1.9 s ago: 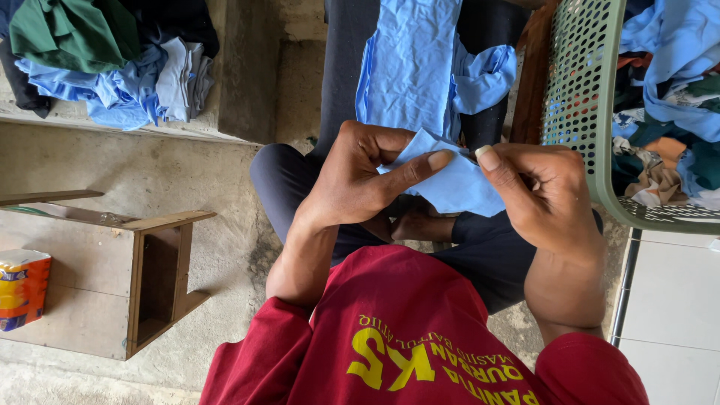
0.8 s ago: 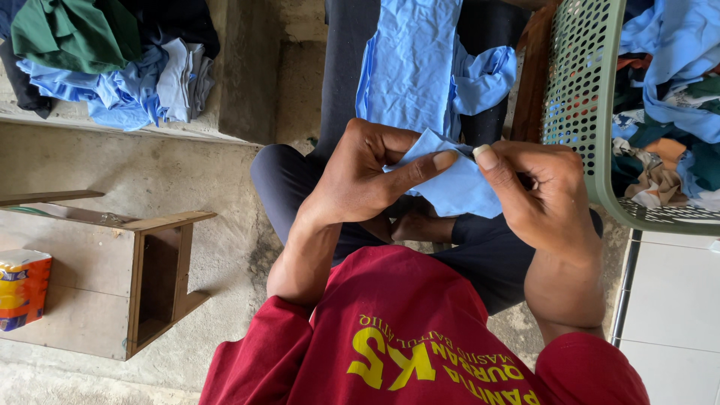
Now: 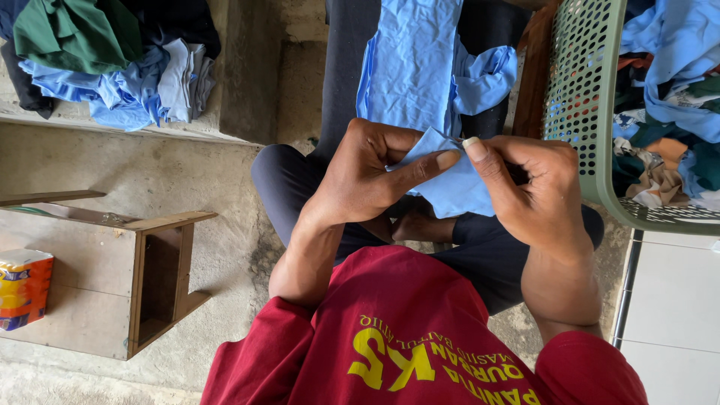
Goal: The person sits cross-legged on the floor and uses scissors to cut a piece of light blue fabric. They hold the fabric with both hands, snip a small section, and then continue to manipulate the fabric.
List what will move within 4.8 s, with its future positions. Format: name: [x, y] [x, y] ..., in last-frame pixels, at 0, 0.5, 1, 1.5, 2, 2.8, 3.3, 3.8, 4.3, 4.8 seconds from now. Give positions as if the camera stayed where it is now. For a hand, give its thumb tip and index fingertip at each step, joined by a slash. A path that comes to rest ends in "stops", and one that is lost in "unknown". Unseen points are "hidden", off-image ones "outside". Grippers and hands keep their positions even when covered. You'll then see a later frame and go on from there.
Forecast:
small light blue fabric scrap: [449, 181] [450, 182] [443, 177] [446, 180] [449, 182] [442, 196] [435, 197] [429, 191] [430, 192] [437, 190]
small black metal thread snips: [464, 146] [465, 147] [462, 144] [461, 141] [458, 137] [502, 145] [515, 161] [532, 167] [555, 160] [521, 155]
left hand: [452, 158]/[382, 177] [452, 158]/[386, 177] [442, 146]/[380, 173] [448, 154]/[440, 178] [451, 154]/[410, 184] [445, 174]/[425, 192] [440, 176]/[451, 175] [440, 165]/[422, 188] [448, 166]/[392, 179] [451, 165]/[458, 174]
right hand: [471, 148]/[488, 184] [476, 146]/[495, 188] [476, 148]/[508, 192] [472, 145]/[479, 176] [468, 140]/[472, 171] [454, 172]/[445, 134] [458, 158]/[464, 156] [479, 153]/[474, 160] [495, 139]/[494, 152] [537, 160]/[496, 140]

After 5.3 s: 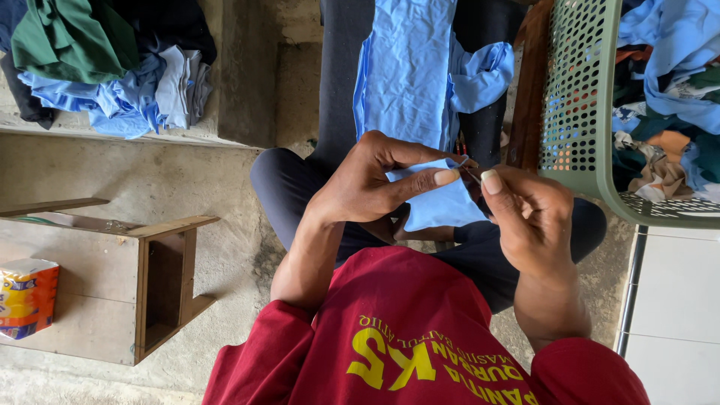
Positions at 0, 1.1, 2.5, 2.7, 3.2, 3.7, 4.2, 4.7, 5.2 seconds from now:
small light blue fabric scrap: [440, 199] [444, 194] [429, 178] [431, 182] [432, 180] [441, 176] [437, 178] [442, 181] [450, 183]
small black metal thread snips: [475, 178] [482, 171] [494, 175] [496, 177] [500, 165] [512, 158] [512, 157] [522, 151] [496, 152]
left hand: [455, 175]/[469, 161] [453, 171]/[465, 144] [444, 153]/[446, 147] [444, 150]/[445, 144] [445, 141]/[442, 136] [451, 154]/[450, 137] [448, 158]/[447, 146] [451, 153]/[461, 134] [450, 159]/[463, 138]
right hand: [487, 176]/[478, 195] [496, 170]/[484, 194] [441, 173]/[459, 158] [446, 166]/[453, 170] [455, 157]/[459, 166] [460, 147]/[466, 154] [458, 145]/[462, 146] [462, 144]/[470, 135] [517, 153]/[492, 144]

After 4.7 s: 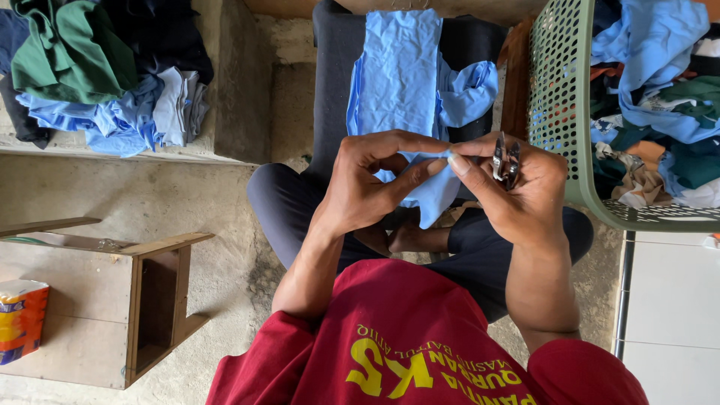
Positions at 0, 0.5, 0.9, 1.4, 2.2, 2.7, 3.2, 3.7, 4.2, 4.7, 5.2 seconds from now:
small light blue fabric scrap: [432, 190] [439, 192] [447, 196] [447, 193] [444, 191] [445, 192] [445, 191] [444, 190] [445, 194] stops
small black metal thread snips: [505, 161] [482, 163] [472, 161] [470, 156] [466, 148] [466, 147] [468, 145] [468, 147] [468, 149] [465, 144] [465, 144]
left hand: [440, 164]/[448, 146] [439, 170]/[450, 150] [449, 175]/[460, 149] [448, 170]/[461, 147] [448, 166]/[460, 141] [449, 167]/[461, 141] [450, 167]/[463, 139] stops
right hand: [450, 155]/[457, 147] [501, 163]/[478, 155] [483, 162]/[506, 200] [481, 158]/[509, 198] [474, 151]/[503, 194] [474, 151]/[500, 196] [476, 150]/[503, 197] [476, 153]/[498, 198] [476, 155]/[499, 198] [470, 151]/[497, 196] [468, 149]/[495, 197]

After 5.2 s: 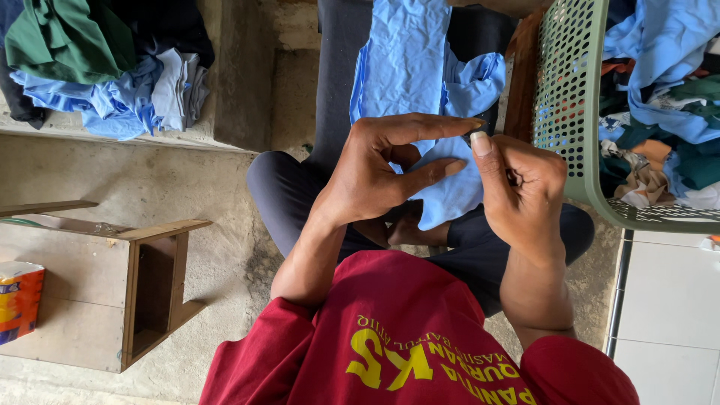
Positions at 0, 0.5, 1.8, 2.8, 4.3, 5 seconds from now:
small black metal thread snips: [475, 134] [475, 133] [504, 164] [483, 152] [485, 135] [488, 135]
left hand: [459, 164]/[474, 126] [462, 165]/[474, 125] [446, 168]/[437, 140] [451, 161]/[446, 136] [461, 150]/[452, 119] [459, 152]/[453, 121]
right hand: [479, 140]/[504, 190] [479, 142]/[502, 191] [466, 153]/[474, 165] [489, 158]/[491, 194] [487, 145]/[488, 195] [493, 145]/[493, 193]

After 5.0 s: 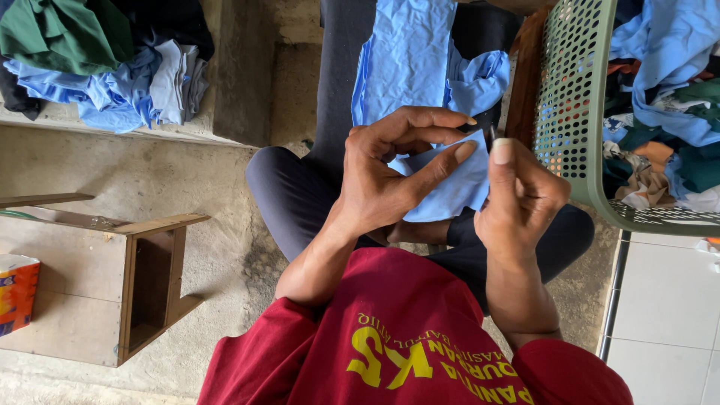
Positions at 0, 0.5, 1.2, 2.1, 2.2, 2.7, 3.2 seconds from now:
small light blue fabric scrap: [449, 181] [407, 185] [324, 181] [331, 184] stops
left hand: [468, 152]/[463, 121] [427, 160]/[427, 132] [314, 155]/[301, 139] [325, 158]/[313, 143] [327, 158]/[315, 144] stops
right hand: [501, 146]/[499, 194] [480, 145]/[473, 121] [463, 134]/[473, 130] [411, 189]/[413, 179] [411, 188]/[417, 174] [406, 204]/[407, 203] [407, 183]/[408, 182]

